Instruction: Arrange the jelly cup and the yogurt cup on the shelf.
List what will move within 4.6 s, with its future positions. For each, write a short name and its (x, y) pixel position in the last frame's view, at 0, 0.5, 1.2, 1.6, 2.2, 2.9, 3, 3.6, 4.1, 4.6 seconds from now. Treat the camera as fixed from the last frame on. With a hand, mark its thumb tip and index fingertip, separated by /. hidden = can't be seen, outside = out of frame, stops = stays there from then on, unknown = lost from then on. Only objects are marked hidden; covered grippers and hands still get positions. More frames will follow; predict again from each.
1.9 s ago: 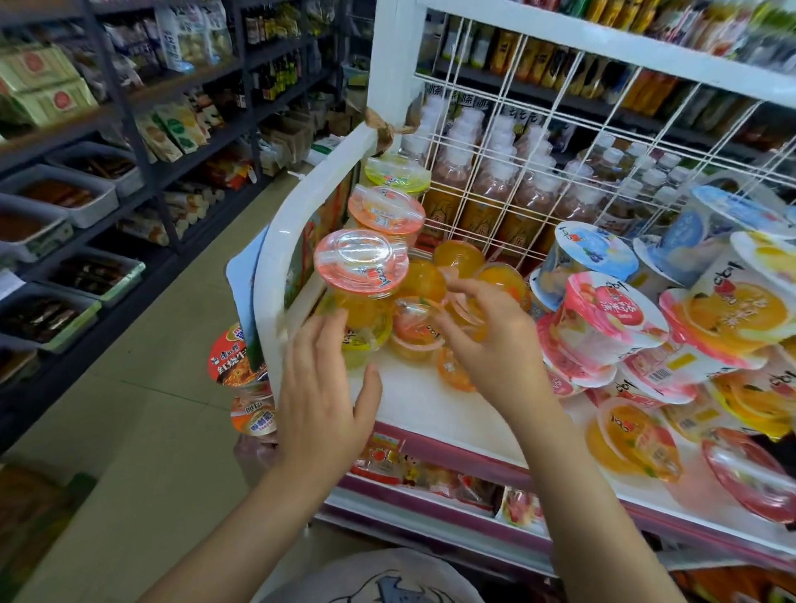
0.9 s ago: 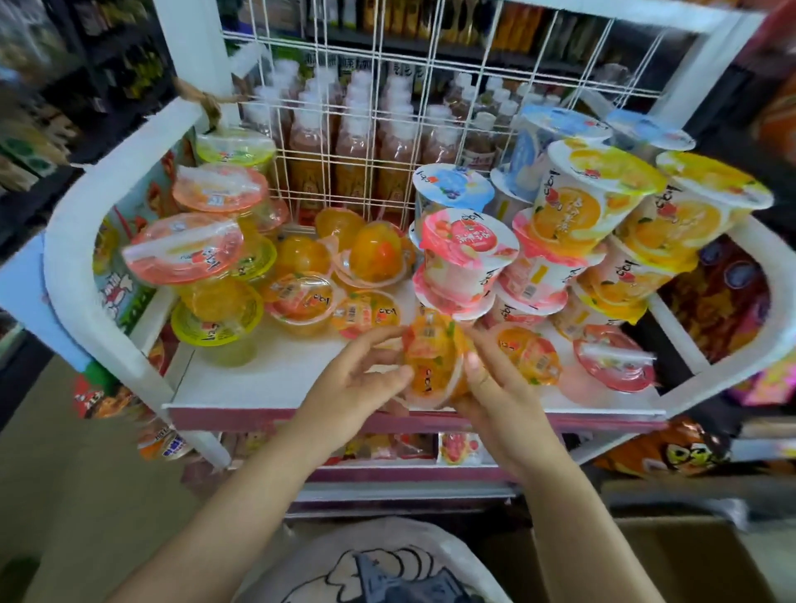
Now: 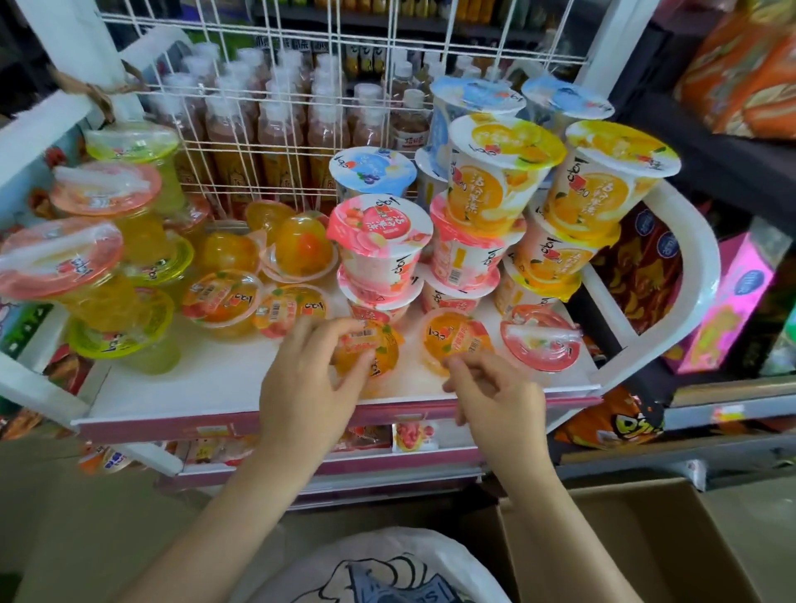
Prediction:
pink jelly cup: (539, 341) (543, 341) (352, 317) (227, 351) (237, 346) (211, 351) (210, 349) (223, 351) (239, 355) (239, 355)
round orange jelly cup: (366, 351) (392, 364) (392, 364) (344, 356) (337, 363) (322, 377) (322, 377) (322, 377) (402, 370) (482, 348)
round orange jelly cup: (291, 312) (291, 312) (291, 312) (291, 312) (291, 312) (296, 321) (294, 326) (311, 353) (308, 345) (315, 352)
round orange jelly cup: (454, 341) (462, 345) (473, 339) (473, 339) (473, 339) (473, 339) (473, 339) (473, 339) (473, 339) (451, 376)
left hand: (373, 352)/(358, 326) (485, 362)/(459, 329) (372, 361)/(338, 320) (253, 381)/(221, 354) (250, 382)/(205, 342) (241, 365)/(176, 313) (239, 359)/(182, 315) (264, 353)/(233, 319) (360, 355)/(359, 334) (466, 361)/(450, 307)
right hand: (455, 359)/(447, 356) (510, 360)/(566, 310) (371, 337)/(383, 261) (326, 354)/(320, 332) (352, 365)/(351, 347) (272, 338)/(261, 297) (270, 346)/(264, 308) (320, 377)/(325, 330) (375, 372)/(401, 342) (496, 296)/(462, 319)

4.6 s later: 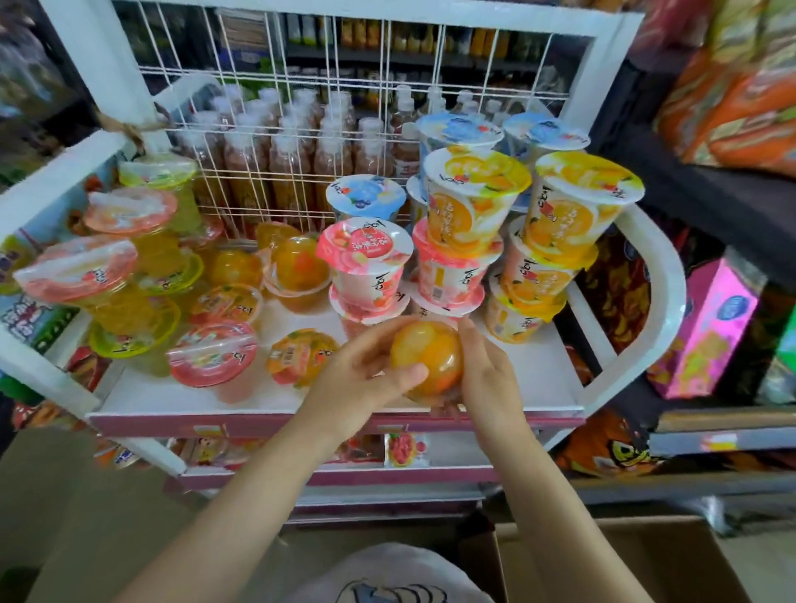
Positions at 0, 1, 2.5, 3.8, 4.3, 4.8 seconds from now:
pink jelly cup: (216, 358) (216, 358) (216, 358) (216, 358) (230, 349) (200, 351)
round orange jelly cup: (425, 356) (507, 351) (551, 348) stops
round orange jelly cup: (302, 359) (302, 359) (310, 361) (459, 361) (462, 368) (462, 368)
round orange jelly cup: (435, 390) (480, 379) (533, 374) stops
left hand: (428, 371)/(420, 321) (489, 378)/(476, 326) (271, 362)/(260, 329) (455, 362)/(442, 336) (232, 340)/(229, 319) (233, 361)/(218, 316)
right hand: (467, 313)/(436, 334) (487, 387)/(518, 342) (299, 402)/(322, 340) (467, 393)/(486, 361) (261, 342)/(264, 311) (252, 309)/(254, 316)

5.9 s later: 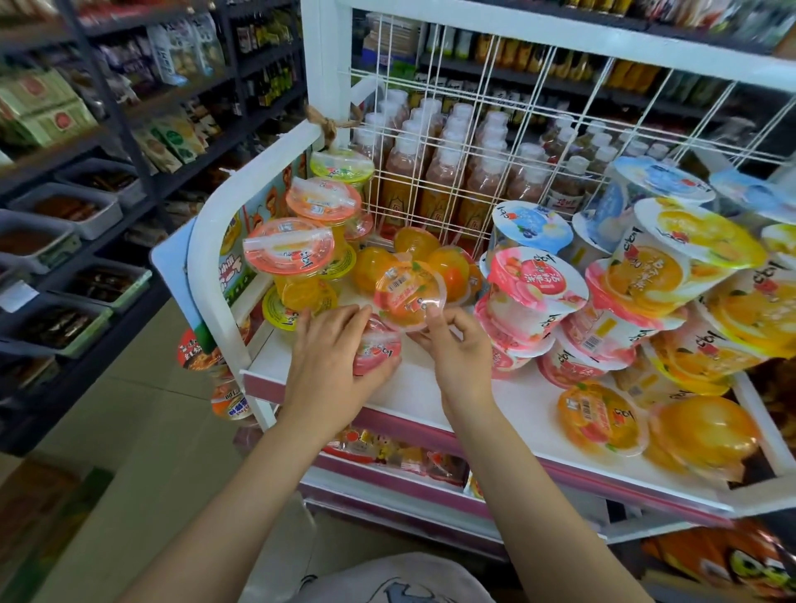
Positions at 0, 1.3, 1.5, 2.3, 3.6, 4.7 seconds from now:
round orange jelly cup: (409, 293) (646, 396) (619, 400) (624, 407) stops
round orange jelly cup: (449, 272) (449, 272) (449, 272) (449, 272) (441, 274) (434, 337)
left hand: (396, 350)/(369, 312) (637, 416)/(617, 387) (608, 424)/(594, 379) (629, 447)/(606, 392) (377, 349)/(365, 313) (379, 348)/(363, 312)
right hand: (434, 306)/(422, 328) (641, 431)/(668, 424) (616, 444)/(637, 441) (621, 450)/(631, 452) (431, 302)/(417, 316) (443, 377)/(439, 387)

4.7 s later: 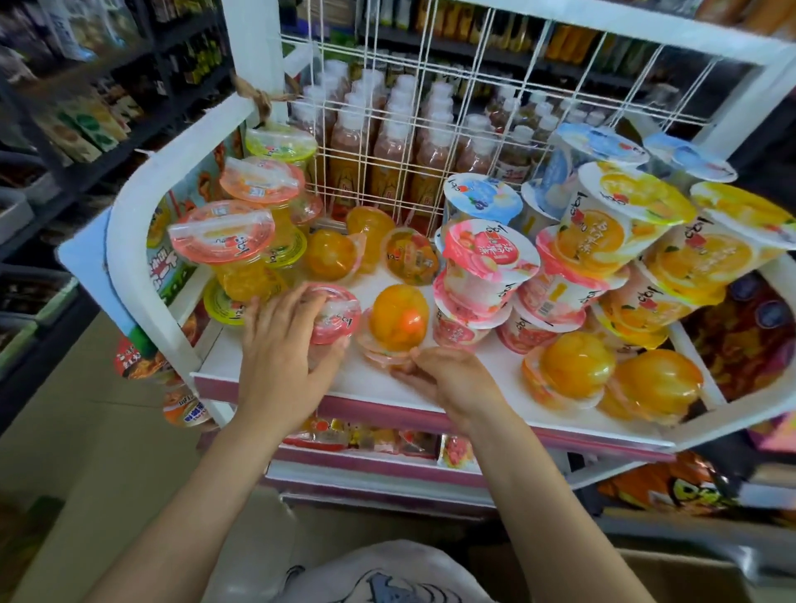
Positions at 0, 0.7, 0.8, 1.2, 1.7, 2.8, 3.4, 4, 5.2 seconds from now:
round orange jelly cup: (398, 318) (470, 359) (478, 362) (491, 364) (491, 366) (487, 343) stops
round orange jelly cup: (331, 254) (331, 254) (331, 254) (331, 254) (331, 254) (331, 254) (338, 253) (337, 257) (397, 363)
left hand: (342, 335)/(323, 299) (490, 405)/(461, 336) (498, 407)/(466, 338) (497, 409)/(472, 338) (494, 411)/(467, 334) (432, 319)/(419, 284) (331, 303)/(335, 283) (329, 307)/(328, 292) (399, 350)/(392, 315)
right hand: (410, 358)/(407, 368) (487, 393)/(482, 399) (493, 392)/(505, 372) (490, 402)/(516, 357) (486, 403)/(513, 353) (490, 361)/(521, 318) (356, 256)/(363, 262) (363, 261)/(359, 261) (375, 420)/(392, 305)

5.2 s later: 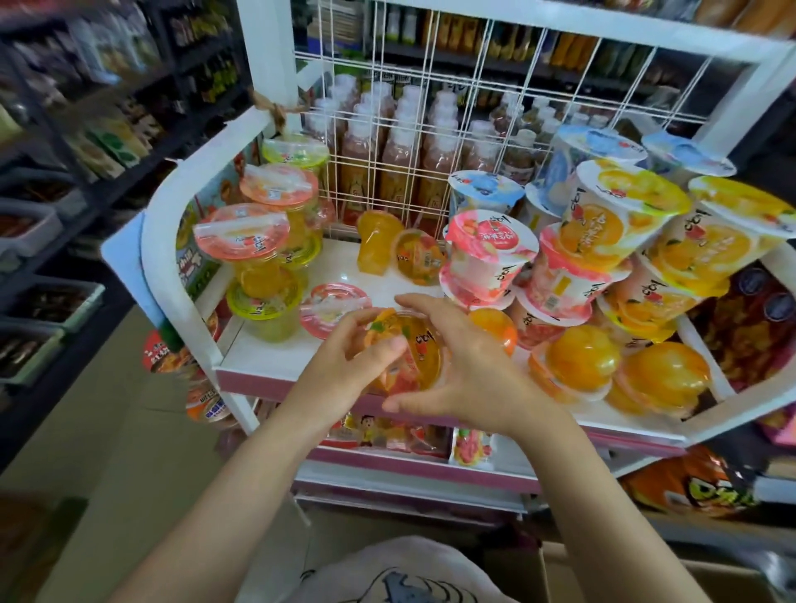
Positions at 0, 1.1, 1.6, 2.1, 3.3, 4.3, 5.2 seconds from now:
round orange jelly cup: (403, 352) (391, 339) stops
tall orange jelly cup: (377, 240) (377, 240) (377, 240) (374, 239) (358, 206) (363, 223) (352, 232)
left hand: (403, 336)/(397, 306) (343, 329)/(342, 296) (335, 307)/(341, 297) stops
right hand: (382, 403)/(396, 296) (365, 354)/(399, 309) (362, 248)/(382, 245) (358, 252)/(377, 264) (359, 218)/(361, 217) (347, 244)/(360, 236) (351, 228)/(371, 228)

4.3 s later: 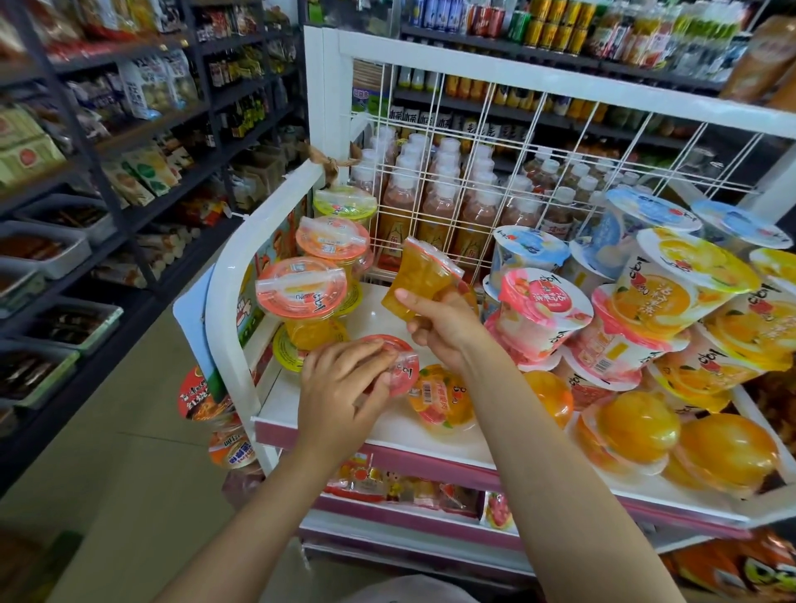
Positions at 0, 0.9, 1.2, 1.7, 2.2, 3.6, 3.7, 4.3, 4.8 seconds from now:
pink jelly cup: (389, 366) (389, 366) (389, 366) (388, 365) (400, 339) (389, 239) (399, 237) stops
tall orange jelly cup: (420, 281) (404, 287) (399, 280) (395, 287) stops
left hand: (384, 365)/(391, 349) (385, 367)/(391, 351) (386, 366)/(391, 350) (400, 376)/(390, 353) (418, 372)/(412, 311) (403, 357)/(373, 326) (404, 354)/(374, 323) (405, 359)/(374, 326) (370, 360)/(367, 345)
right hand: (396, 296)/(405, 287) (394, 277)/(411, 276) (392, 268)/(402, 271) (396, 267)/(407, 278) (434, 310)/(415, 310) (379, 249)/(399, 231) (392, 247)/(411, 230) (385, 286)/(416, 245) (380, 283)/(432, 250)

